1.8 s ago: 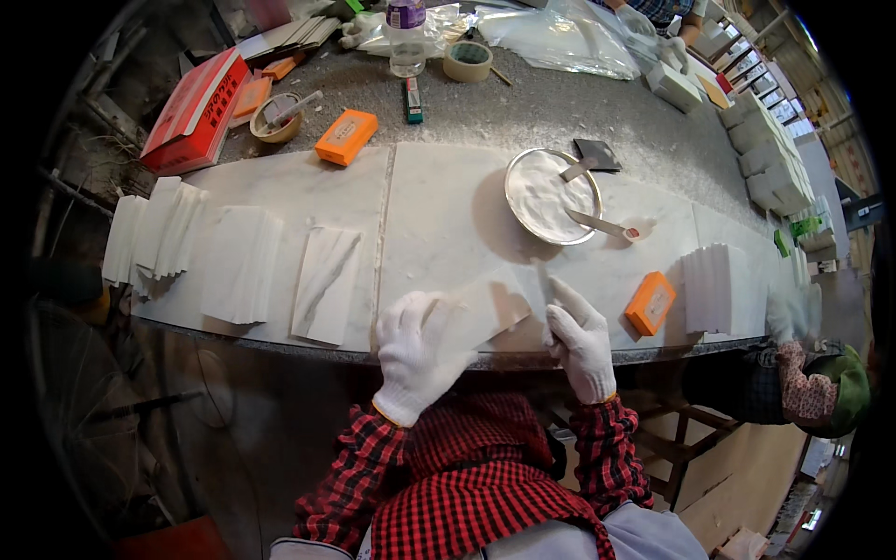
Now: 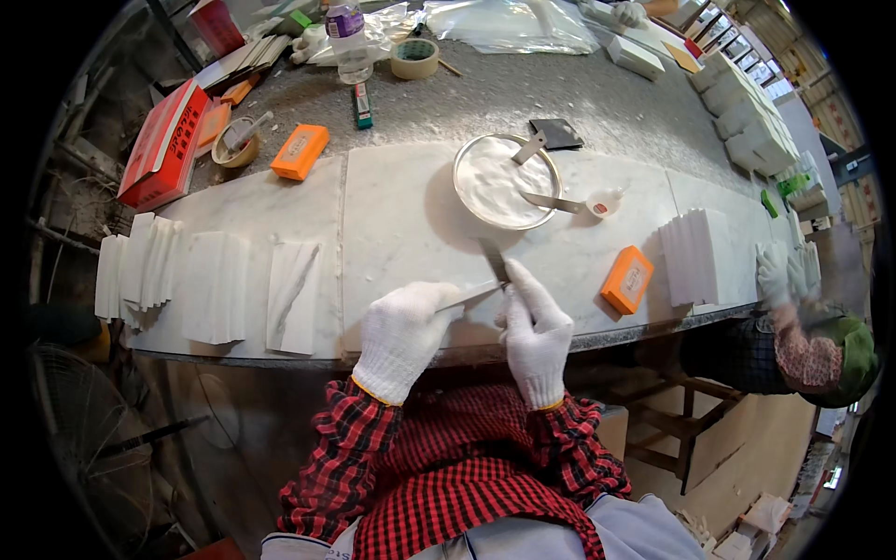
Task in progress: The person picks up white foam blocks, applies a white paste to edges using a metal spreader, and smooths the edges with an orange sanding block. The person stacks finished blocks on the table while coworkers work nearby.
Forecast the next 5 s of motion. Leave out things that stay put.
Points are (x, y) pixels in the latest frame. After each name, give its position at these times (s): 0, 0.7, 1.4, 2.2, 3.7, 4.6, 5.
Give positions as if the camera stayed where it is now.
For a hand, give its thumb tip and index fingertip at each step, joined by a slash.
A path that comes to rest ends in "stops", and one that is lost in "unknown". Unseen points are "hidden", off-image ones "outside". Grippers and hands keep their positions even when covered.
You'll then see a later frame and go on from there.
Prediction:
plain white rectangular block: (462, 297) (460, 297) (462, 295) (465, 297) (469, 310) stops
flat metal scraper blade: (494, 262) (501, 267) (507, 261) (508, 266) (475, 308) (470, 295) (554, 326)
left hand: (457, 311)/(454, 291) (456, 310)/(454, 291) (457, 310)/(454, 290) (453, 309)/(450, 290) (425, 292)/(443, 291) (420, 294)/(440, 289) (415, 289)/(434, 286)
right hand: (514, 295)/(514, 264) (517, 285)/(517, 256) (502, 292)/(501, 261) (517, 286)/(515, 259) (492, 300)/(504, 294) (487, 295)/(493, 290) (546, 321)/(557, 322)

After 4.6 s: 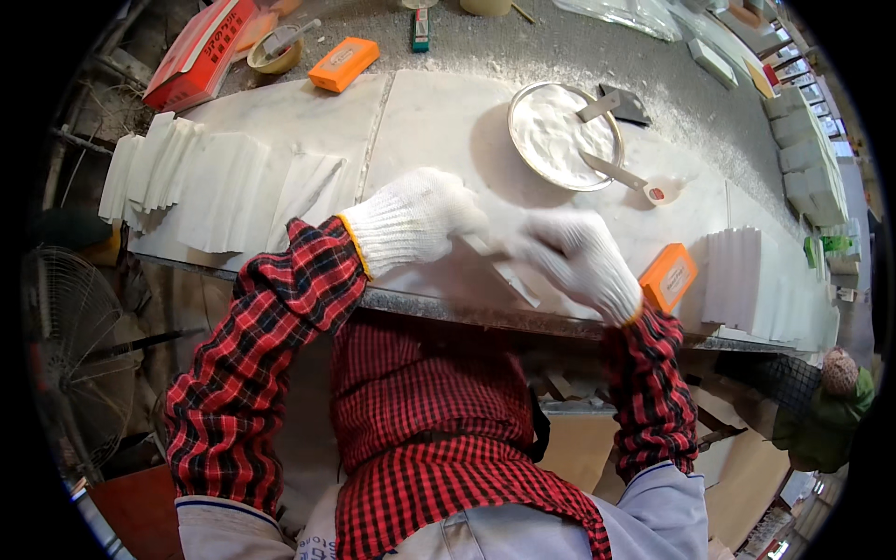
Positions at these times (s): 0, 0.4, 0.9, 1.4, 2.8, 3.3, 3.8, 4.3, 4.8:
plain white rectangular block: (498, 269) (496, 262) (501, 262) (499, 264) (419, 256) (418, 269) (435, 257) (385, 260) (426, 257)
flat metal scraper blade: (501, 248) (586, 307) (501, 256) (492, 248) (496, 269) (541, 244) (599, 217) (575, 177) (575, 177)
left hand: (445, 236)/(468, 235) (441, 230)/(462, 231) (453, 234)/(467, 235) (450, 232)/(471, 234) (397, 260)/(408, 227) (400, 273)/(403, 231) (425, 257)/(423, 221) (366, 251)/(379, 225) (417, 249)/(414, 215)
right hand: (520, 253)/(527, 249) (577, 299)/(588, 303) (519, 249)/(535, 249) (516, 244)/(529, 242) (463, 295)/(470, 283) (539, 260)/(525, 264) (588, 218)/(607, 234) (559, 236)/(571, 203) (592, 298)/(613, 300)

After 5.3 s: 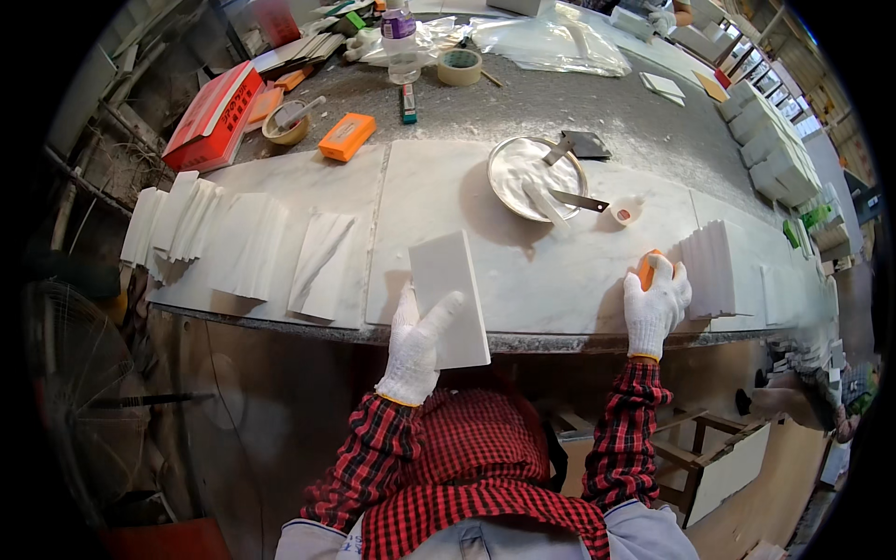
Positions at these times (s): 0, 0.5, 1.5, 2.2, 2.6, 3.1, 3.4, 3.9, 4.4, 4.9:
plain white rectangular block: (451, 300) (468, 315) (442, 314) (440, 322) (429, 309) (415, 295) (433, 294) (382, 275) (401, 290) (423, 292)
orange sanding block: (651, 273) (519, 309) (539, 320) (481, 334) (477, 327) (580, 286) (605, 284) stops
left hand: (457, 296)/(444, 271) (474, 315)/(449, 279) (446, 306)/(425, 280) (443, 308)/(430, 277) (433, 300)/(423, 273) (408, 285)/(395, 260) (424, 290)/(399, 256) (368, 270)/(347, 244) (389, 280)/(372, 250) (409, 286)/(399, 259)
right hand: (636, 273)/(656, 258) (512, 314)/(516, 277) (541, 305)/(539, 273) (477, 331)/(479, 292) (472, 330)/(472, 292) (570, 298)/(575, 263) (476, 280)/(485, 240) (467, 327)/(457, 312) (487, 289)/(472, 296) (489, 317)/(478, 301)

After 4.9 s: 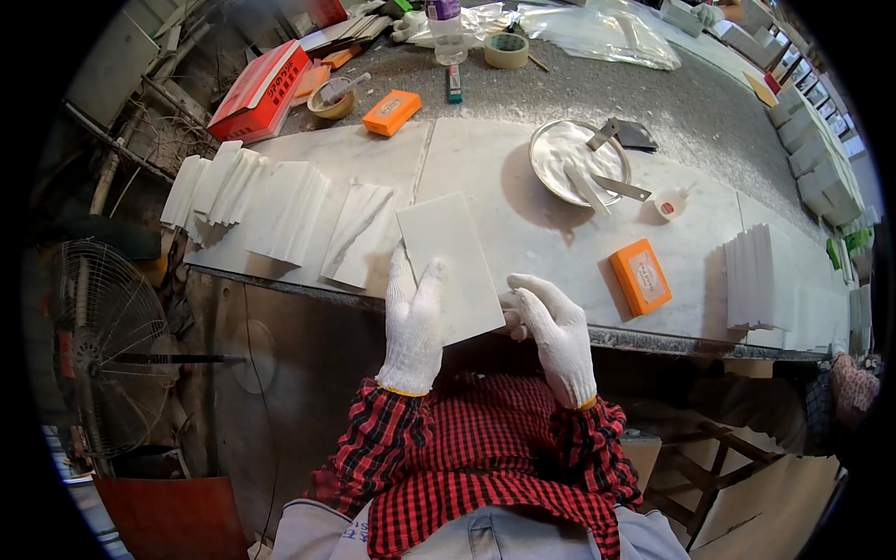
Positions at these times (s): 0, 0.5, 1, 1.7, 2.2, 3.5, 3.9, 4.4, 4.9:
plain white rectangular block: (452, 267) (431, 288) (426, 285) (458, 288) (489, 273) (473, 301) (470, 313) (506, 299) (492, 312)
orange sanding block: (640, 277) (640, 277) (640, 277) (640, 277) (640, 277) (499, 257) (497, 280) (648, 256) (648, 256)
left hand: (437, 259)/(431, 233) (389, 256)/(416, 222) (375, 263)/(416, 205) (419, 282)/(431, 260) (459, 263)/(465, 263) (478, 315)/(476, 298) (487, 319)/(486, 298) (482, 297)/(484, 284) (455, 286)/(467, 273)
right hand: (517, 298)/(509, 282) (475, 343)/(469, 326) (489, 363)/(483, 350) (532, 285)/(514, 271) (601, 258)/(600, 244) (498, 294)/(505, 238) (500, 303)/(504, 262) (574, 276)/(592, 236) (538, 354)/(584, 288)

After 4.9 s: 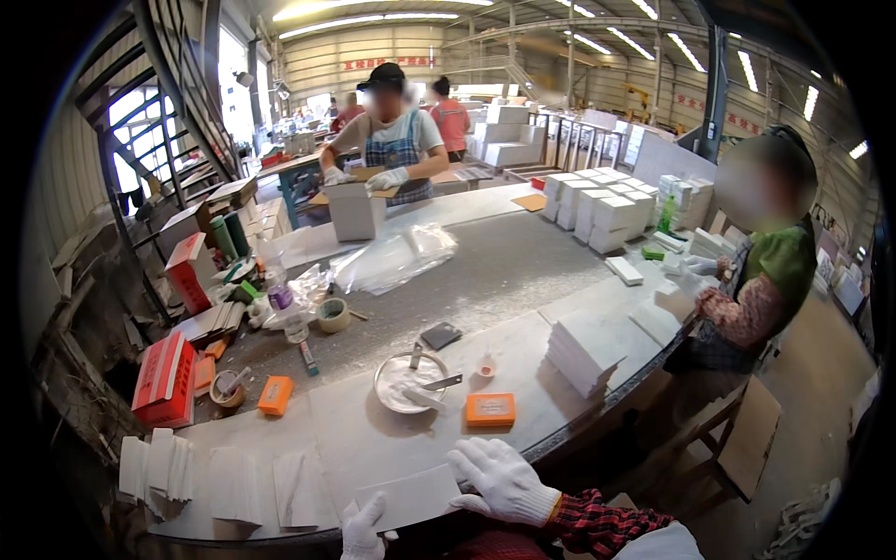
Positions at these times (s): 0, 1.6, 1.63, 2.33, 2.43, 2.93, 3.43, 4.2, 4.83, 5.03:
plain white rectangular block: (409, 498) (593, 341) stops
gray-veined white block: (295, 489) (295, 489) (295, 489) (335, 489) (375, 474) (408, 502) (402, 497) (392, 506) stops
left hand: (378, 496)/(382, 486) (312, 503)/(270, 496) (314, 502)/(269, 496) (355, 521)/(315, 496) (389, 519)/(343, 489) (383, 516)/(371, 500) (384, 517)/(374, 502) (384, 526)/(368, 512) (391, 519)/(367, 501) (357, 507)/(354, 490)
right hand: (451, 505)/(450, 454) (595, 373)/(629, 344) (593, 371)/(626, 344) (557, 413)/(584, 370) (501, 465)/(503, 432) (418, 460)/(396, 468) (432, 499)/(413, 504) (420, 544)/(423, 494) (421, 545)/(426, 487) (437, 547)/(433, 487)

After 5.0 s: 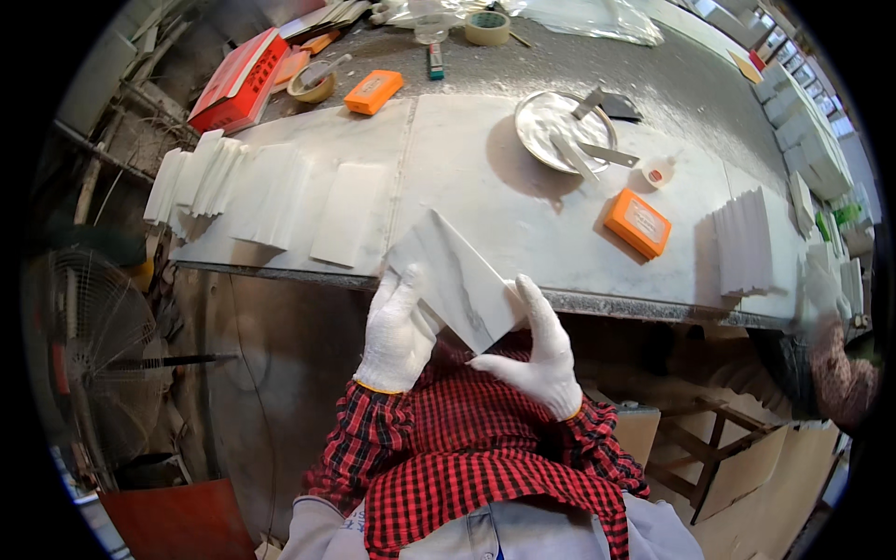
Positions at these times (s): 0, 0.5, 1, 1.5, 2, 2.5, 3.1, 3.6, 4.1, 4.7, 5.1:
gray-veined white block: (456, 281) (477, 276) (514, 299) (542, 320) (662, 341) (649, 329) (641, 321) (645, 324) (544, 283) (499, 258) (502, 259)
orange sanding block: (637, 224) (637, 224) (637, 224) (637, 224) (637, 224) (637, 224) (637, 224) (637, 224) (637, 224) (632, 223) (492, 265)
left hand: (410, 264)/(418, 238) (438, 270)/(439, 237) (479, 294)/(479, 257) (520, 326)/(524, 279) (345, 234)/(327, 203) (353, 238)/(326, 211) (353, 240)/(327, 212) (352, 240)/(328, 213) (531, 334)/(520, 291) (466, 274)/(477, 249) (471, 284)/(478, 258)
right hand: (478, 360)/(520, 279) (509, 355)/(558, 291) (536, 378)/(623, 317) (545, 381)/(582, 315) (705, 377)/(653, 323) (696, 356)/(642, 313) (668, 351)/(633, 322) (679, 349)/(629, 310) (528, 320)/(498, 315) (627, 247)/(645, 212) (488, 294)/(498, 251)

